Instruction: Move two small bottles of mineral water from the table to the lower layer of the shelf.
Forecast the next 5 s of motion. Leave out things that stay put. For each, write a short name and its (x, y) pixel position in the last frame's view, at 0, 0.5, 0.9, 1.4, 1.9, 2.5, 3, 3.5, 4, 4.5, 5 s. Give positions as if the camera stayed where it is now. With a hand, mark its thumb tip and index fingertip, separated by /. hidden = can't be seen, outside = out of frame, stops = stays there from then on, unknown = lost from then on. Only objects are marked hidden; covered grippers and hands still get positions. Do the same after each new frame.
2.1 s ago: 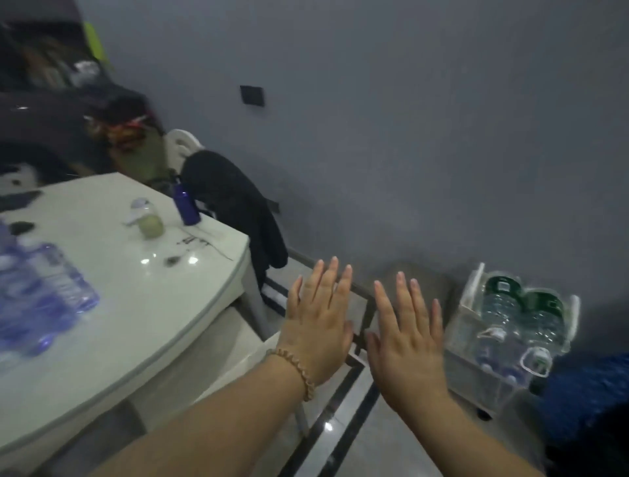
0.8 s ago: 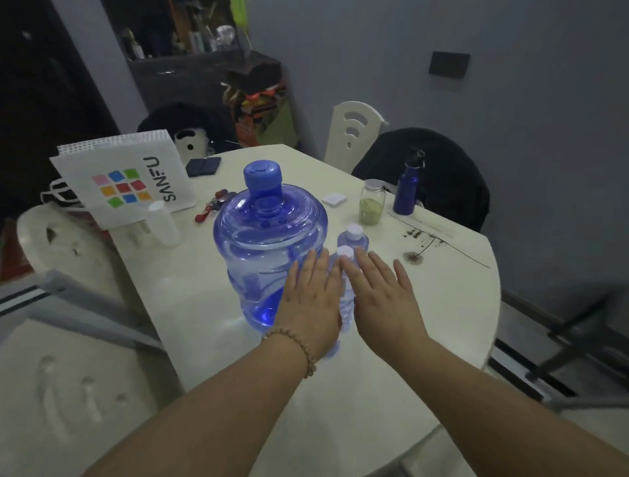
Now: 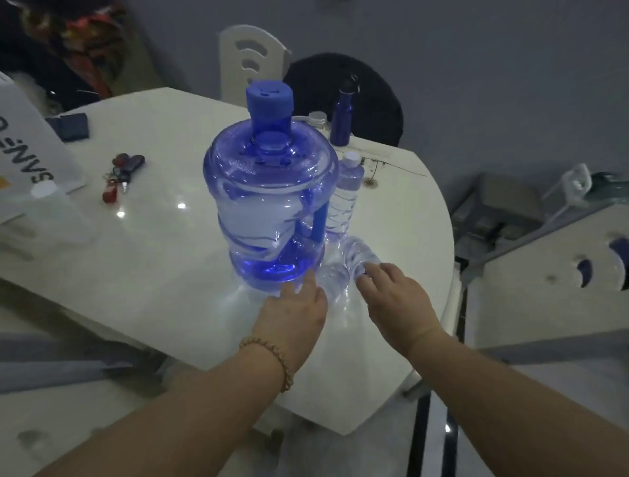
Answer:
small clear water bottle: (329, 282) (326, 297) (329, 297) (346, 303) outside outside outside outside (605, 236) (558, 229) (548, 229)
small clear water bottle: (360, 260) (365, 298) (366, 285) (386, 317) outside outside outside outside (625, 250) (565, 243) (560, 236)
left hand: (303, 309)/(316, 282) (324, 349)/(331, 306) (333, 351)/(342, 309) (344, 365)/(359, 315) outside outside outside outside outside (568, 249)/(571, 234) (564, 240)/(557, 230)
right hand: (383, 310)/(367, 285) (369, 376)/(363, 355) (357, 342)/(360, 299) (394, 390)/(384, 341) outside outside outside outside outside (566, 253)/(570, 243) (559, 246)/(566, 237)

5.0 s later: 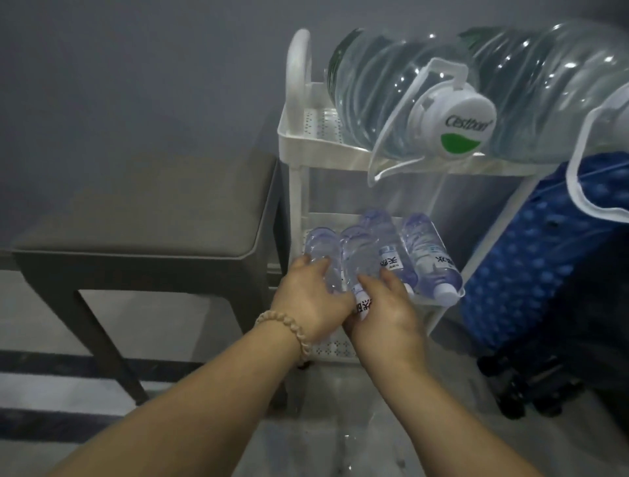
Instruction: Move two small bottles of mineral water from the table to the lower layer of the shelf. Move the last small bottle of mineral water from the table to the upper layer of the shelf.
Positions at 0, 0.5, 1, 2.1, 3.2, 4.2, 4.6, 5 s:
small clear water bottle: (322, 256) (318, 249) (319, 246) (320, 234) hidden hidden hidden hidden
small clear water bottle: (361, 266) (357, 272) (357, 264) (351, 239) hidden hidden hidden hidden
left hand: (349, 288)/(332, 256) (338, 291)/(343, 261) (325, 302)/(332, 263) (331, 287)/(334, 241) unknown
right hand: (348, 307)/(358, 270) (352, 321)/(350, 270) (365, 312)/(349, 281) (350, 310)/(354, 256) unknown

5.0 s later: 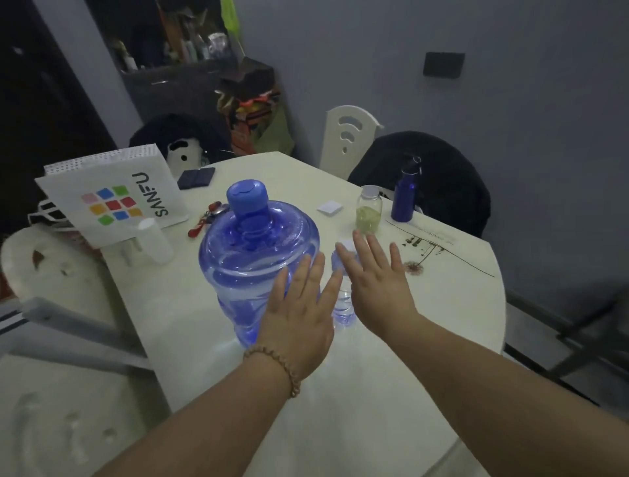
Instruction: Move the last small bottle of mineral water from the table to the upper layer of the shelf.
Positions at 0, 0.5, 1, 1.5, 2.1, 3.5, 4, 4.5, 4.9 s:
small clear water bottle: (343, 287) (348, 293) (360, 394) (354, 408) outside outside outside outside outside
left hand: (331, 303)/(334, 257) (317, 320)/(325, 280) (341, 414)/(365, 373) (341, 414)/(368, 385) outside outside outside outside outside
right hand: (360, 283)/(342, 239) (359, 313)/(344, 276) (353, 446)/(370, 403) (359, 434)/(375, 390) outside outside outside outside outside

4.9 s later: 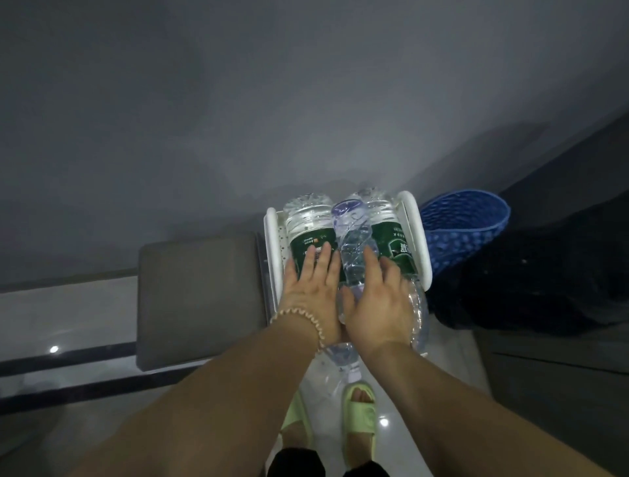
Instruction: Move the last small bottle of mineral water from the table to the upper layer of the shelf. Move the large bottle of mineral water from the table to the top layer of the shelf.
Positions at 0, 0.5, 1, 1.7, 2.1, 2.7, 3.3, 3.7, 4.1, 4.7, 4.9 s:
small clear water bottle: (355, 243) (346, 235) (354, 256) stops
large clear water bottle with green label: (313, 251) (307, 254) (307, 251) (311, 266) stops
left hand: (351, 308)/(335, 247) (344, 331)/(314, 248) (348, 326)/(329, 252) outside unknown
right hand: (344, 288)/(370, 246) (333, 283)/(355, 242) (350, 292)/(374, 246) outside unknown

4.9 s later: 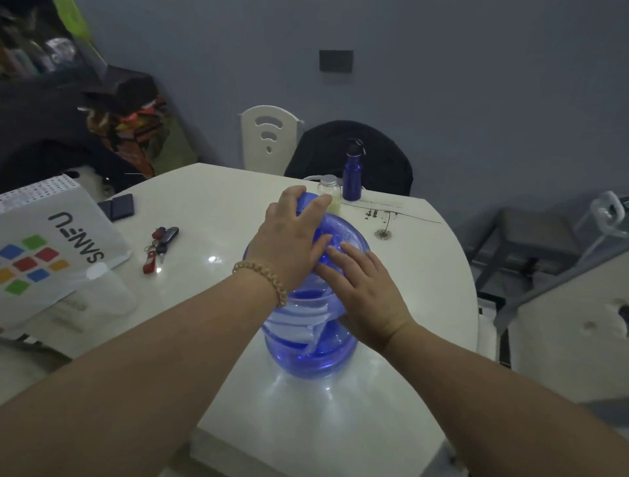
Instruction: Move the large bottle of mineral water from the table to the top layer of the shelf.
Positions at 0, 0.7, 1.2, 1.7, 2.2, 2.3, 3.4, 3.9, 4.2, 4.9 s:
large blue water jug: (312, 298) (393, 364) (403, 367) (399, 361) (399, 367) (397, 367) outside outside outside outside
left hand: (328, 235)/(325, 198) (444, 301)/(444, 256) (461, 318)/(461, 264) (474, 318)/(474, 270) (467, 303)/(459, 278) (465, 300)/(459, 277) outside unknown
right hand: (340, 309)/(316, 262) (450, 391)/(430, 335) (444, 397)/(446, 344) (440, 377)/(453, 340) (442, 371)/(458, 335) (440, 373)/(456, 338) outside unknown

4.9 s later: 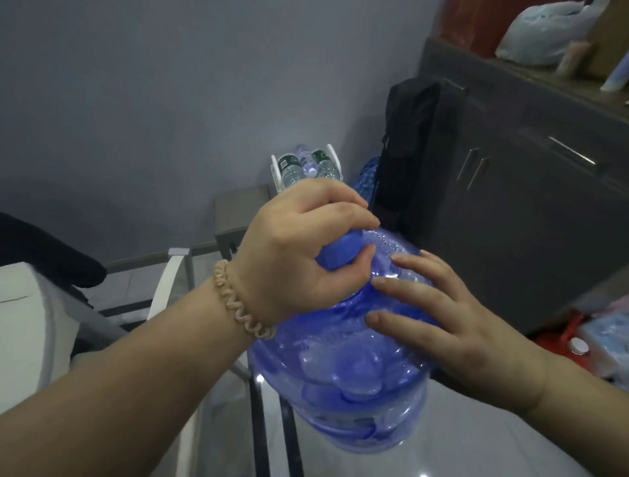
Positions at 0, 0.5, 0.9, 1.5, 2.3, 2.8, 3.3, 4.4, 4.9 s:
large blue water jug: (339, 344) (314, 216) (294, 158) (233, 119) (218, 100) (208, 119) (211, 136) (223, 147) (231, 151)
left hand: (366, 237)/(366, 219) (315, 145)/(311, 135) (281, 108)/(275, 101) (224, 81)/(220, 77) (208, 74)/(204, 71) (203, 96)/(201, 94) (208, 121)/(206, 119) (222, 134)/(221, 134) (234, 137)/(234, 134)
right hand: (389, 330)/(369, 304) (341, 218)/(324, 190) (311, 153)/(294, 146) (253, 120)/(237, 110) (231, 100)/(221, 96) (222, 124)/(214, 118) (224, 142)/(217, 138) (236, 154)/(229, 150) (248, 159)/(240, 153)

